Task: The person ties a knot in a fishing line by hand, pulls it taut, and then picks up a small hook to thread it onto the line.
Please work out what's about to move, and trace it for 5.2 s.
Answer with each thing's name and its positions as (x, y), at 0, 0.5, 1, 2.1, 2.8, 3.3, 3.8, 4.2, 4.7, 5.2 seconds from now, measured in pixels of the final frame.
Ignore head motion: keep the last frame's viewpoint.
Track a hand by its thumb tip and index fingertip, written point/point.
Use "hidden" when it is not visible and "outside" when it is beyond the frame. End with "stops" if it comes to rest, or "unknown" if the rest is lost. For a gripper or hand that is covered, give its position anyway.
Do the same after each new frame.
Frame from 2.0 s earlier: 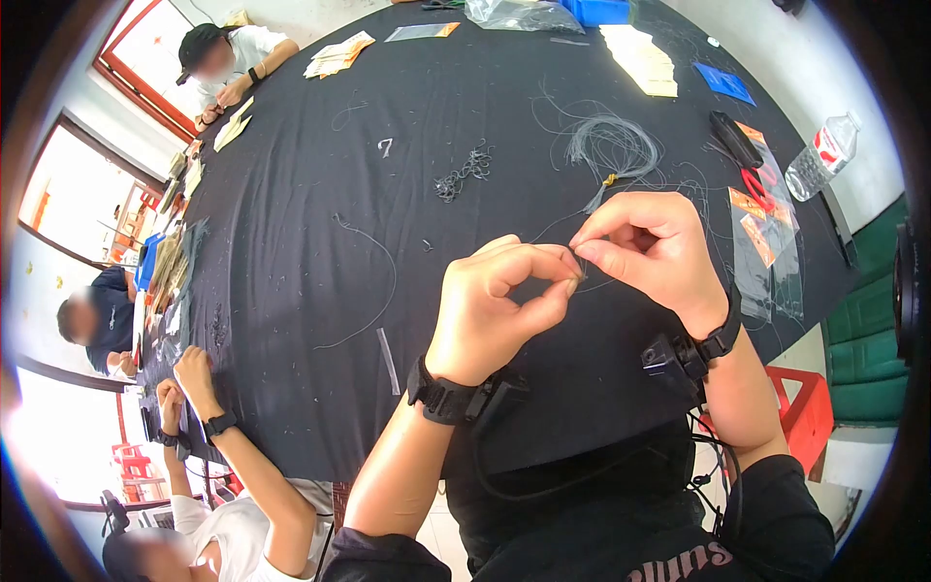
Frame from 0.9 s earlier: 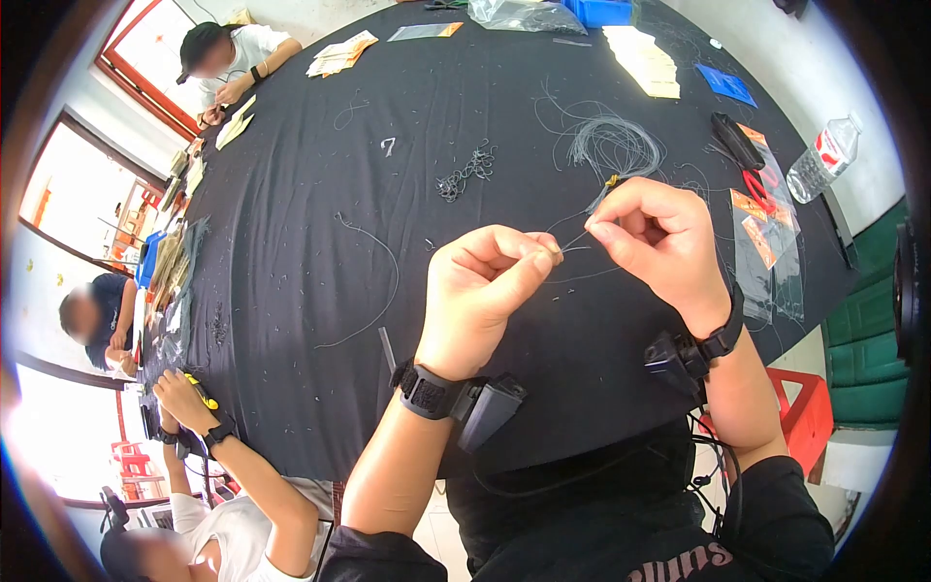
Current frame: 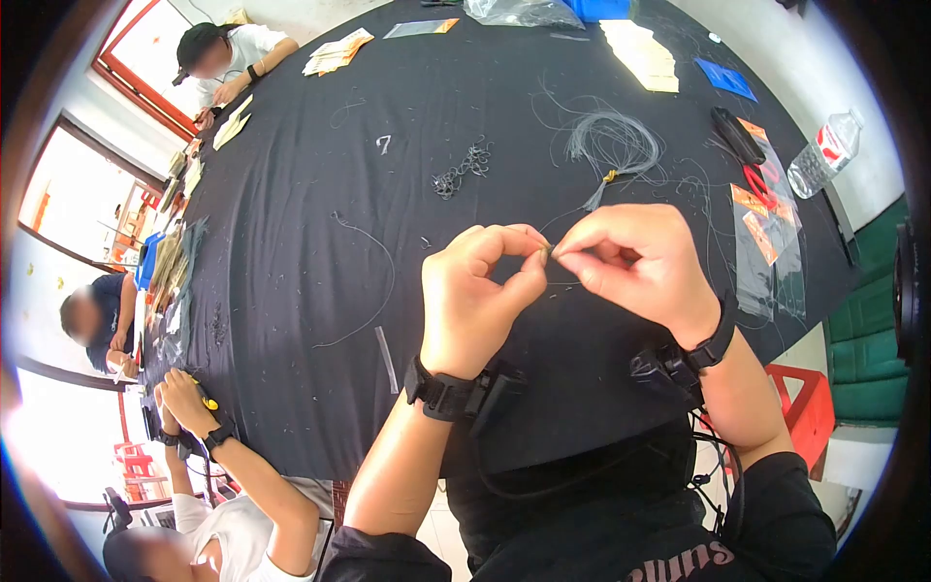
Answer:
thin clear fishing line strand: (551, 250) (565, 241) (573, 238) (562, 244) (561, 242) (546, 234) (547, 229) (547, 232) (548, 237) (556, 237)
small dark fishing hook: (548, 249) (549, 245) (558, 254) (550, 249) (550, 248) (536, 239) (534, 234) (537, 238) stops
left hand: (534, 261)/(534, 248) (537, 257)/(535, 248) (540, 259)/(542, 262) (535, 252)/(537, 256) (532, 251)/(536, 253) (519, 241)/(521, 241) (519, 238)/(527, 242) (524, 242)/(530, 244) (525, 243)/(529, 244) (532, 247)/(532, 245)
right hand: (574, 260)/(571, 251) (595, 238)/(599, 233) (597, 225)/(599, 217) (575, 256)/(580, 232) (577, 234)/(587, 227) (557, 263)/(559, 255) (566, 241)/(577, 248) (566, 245)/(575, 252) (565, 243)/(574, 252) (582, 238)/(588, 235)

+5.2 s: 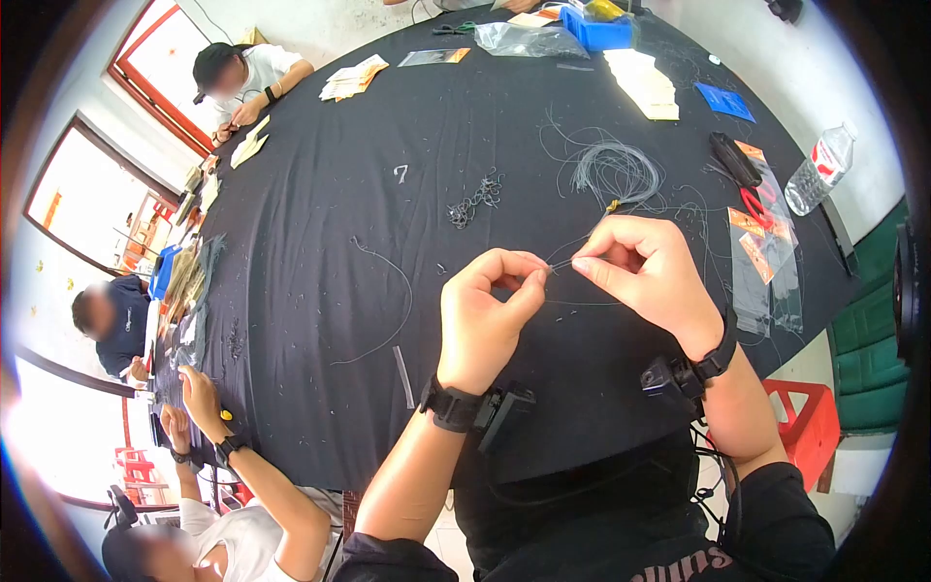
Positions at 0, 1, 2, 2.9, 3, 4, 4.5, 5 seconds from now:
thin clear fishing line strand: (561, 265) (575, 275) (550, 273) (579, 278) (578, 278) (556, 282) (581, 282) (577, 280)
small dark fishing hook: (548, 269) (571, 287) (543, 264) (577, 288) (575, 287) (556, 278) (578, 293) (570, 280)
left hand: (540, 274)/(540, 272) (557, 291)/(557, 288) (530, 273)/(530, 267) (561, 292)/(561, 287) (561, 291)/(559, 287) (541, 279)/(546, 270) (556, 297)/(560, 290) (551, 285)/(552, 278)
right hand: (584, 265)/(590, 263) (586, 261)/(591, 263) (567, 292)/(569, 287) (585, 261)/(587, 261) (583, 262)/(587, 261) (575, 281)/(572, 277) (589, 262)/(591, 261) (581, 269)/(586, 267)

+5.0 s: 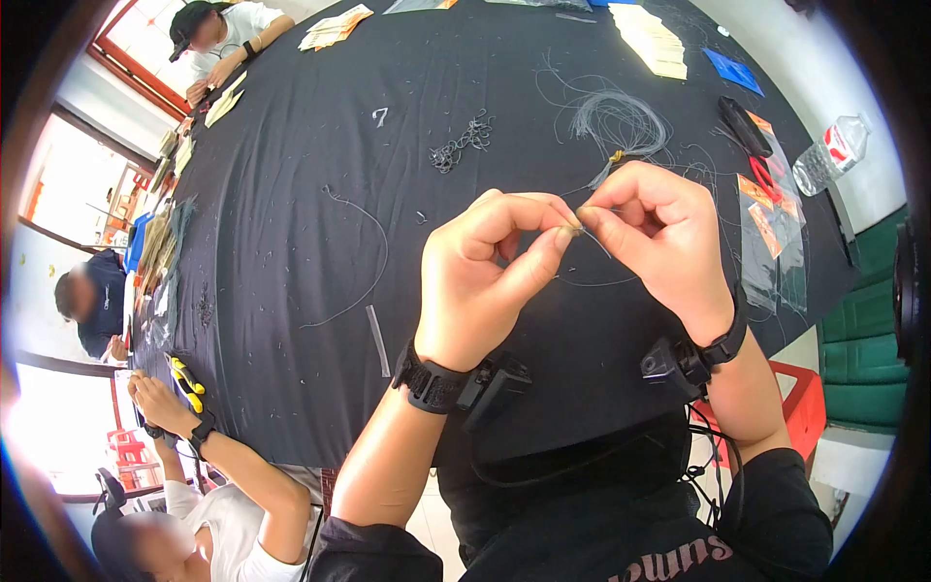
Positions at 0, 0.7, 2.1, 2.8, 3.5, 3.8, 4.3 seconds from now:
thin clear fishing line strand: (585, 230) (582, 233) (573, 234) (575, 220) (591, 236) (585, 225) (561, 241)
small dark fishing hook: (576, 230) (583, 245) (572, 236) (566, 223) (591, 252) (573, 232) (561, 230)
left hand: (552, 235)/(555, 226) (561, 252)/(567, 243) (558, 248)/(561, 237) (543, 225)/(546, 218) (569, 253)/(574, 242) (553, 237)/(557, 226) (545, 235)/(550, 221)
right hand: (589, 217)/(595, 215) (594, 217)/(597, 212) (590, 231)/(587, 223) (588, 221)/(597, 220) (597, 213)/(597, 209) (594, 210)/(601, 212) (577, 247)/(577, 241)

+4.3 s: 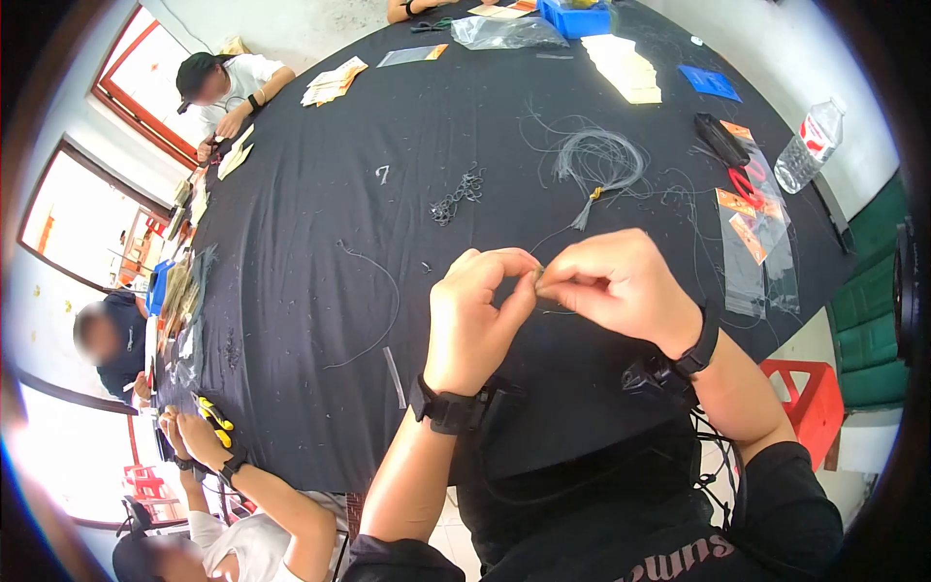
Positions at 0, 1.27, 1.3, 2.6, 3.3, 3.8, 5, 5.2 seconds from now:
thin clear fishing line strand: (540, 282) (508, 269) (507, 268) (560, 270) (565, 265) (585, 245) (631, 239) (613, 240)
small dark fishing hook: (540, 272) (480, 243) (479, 242) (558, 276) (558, 275) (556, 275) (554, 278) (548, 275)
left hand: (527, 278)/(530, 266) (460, 248)/(475, 237) (458, 249)/(473, 237) (541, 273)/(552, 275) (544, 274)/(551, 280) (544, 272)/(551, 278) (540, 273)/(547, 280) (538, 273)/(543, 278)
right hand: (553, 286)/(552, 281) (528, 294)/(534, 293) (525, 299)/(528, 297) (565, 258)/(574, 256) (571, 249)/(582, 248) (636, 175)/(622, 182) (799, 143)/(790, 134) (771, 147)/(769, 132)

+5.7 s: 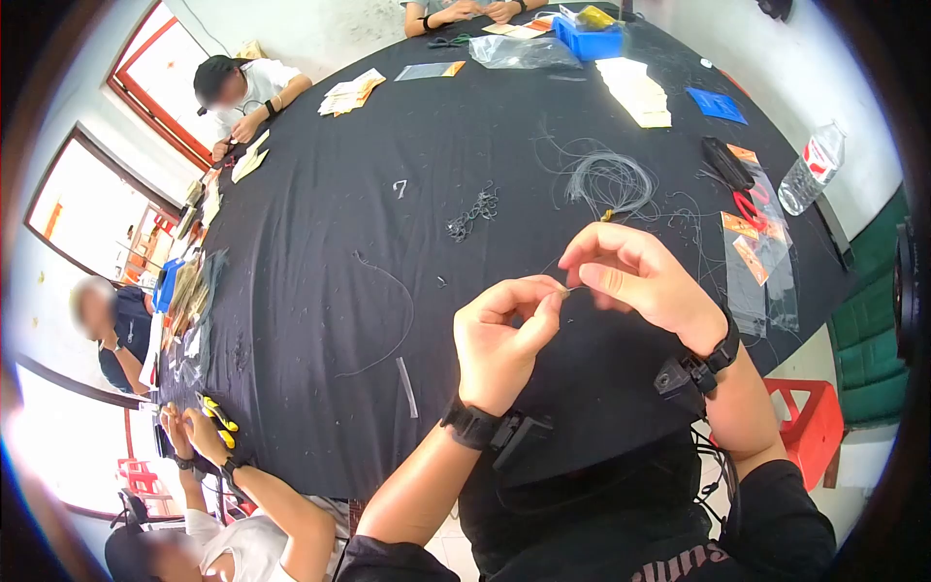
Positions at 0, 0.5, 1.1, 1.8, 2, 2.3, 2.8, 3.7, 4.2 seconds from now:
thin clear fishing line strand: (575, 287) (574, 295) (579, 305) (572, 317) (573, 322) (572, 323) (568, 319) (574, 294) (570, 297)
small dark fishing hook: (564, 292) (569, 297) (579, 305) (573, 318) (573, 322) (572, 324) (568, 319) (574, 295) (569, 299)
left hand: (552, 299)/(555, 296) (559, 301)/(560, 297) (553, 304)/(565, 315) (550, 321)/(550, 331) (556, 334)/(549, 343) (556, 343)/(544, 346) (554, 341)/(539, 345) (555, 294)/(577, 320) (551, 295)/(563, 327)
right hand: (584, 269)/(569, 269) (583, 292)/(585, 291) (593, 297)/(591, 296) (587, 310)/(589, 309) (587, 316)/(588, 315) (584, 320)/(584, 318) (581, 309)/(581, 306) (588, 290)/(587, 288) (585, 289)/(584, 287)

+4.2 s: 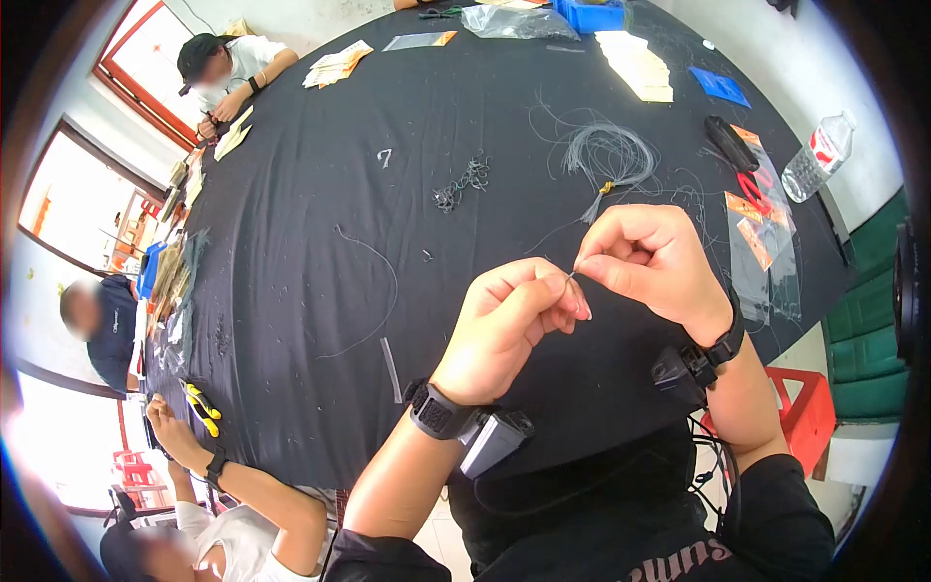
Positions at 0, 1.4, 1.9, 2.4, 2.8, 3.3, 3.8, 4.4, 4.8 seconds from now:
thin clear fishing line strand: (572, 274) (569, 275) (568, 271) (568, 265) (564, 270) (556, 277) (548, 277) (568, 266) (566, 271)
small dark fishing hook: (570, 275) (565, 275) (566, 271) (562, 264) (560, 270) (549, 277) (543, 280) (562, 268) (560, 270)
left hand: (550, 270)/(563, 307) (551, 273)/(571, 308) (548, 272)/(566, 288) (549, 271)/(567, 295) (542, 271)/(562, 315) (540, 274)/(536, 325) (531, 277)/(525, 329) (538, 258)/(566, 301) (549, 270)/(570, 302)
right hand: (588, 265)/(587, 263) (591, 270)/(583, 260) (589, 270)/(583, 257) (587, 264)/(583, 251) (585, 268)/(581, 256) (576, 274)/(572, 263) (574, 269)/(566, 258) (587, 262)/(583, 251) (585, 270)/(579, 256)

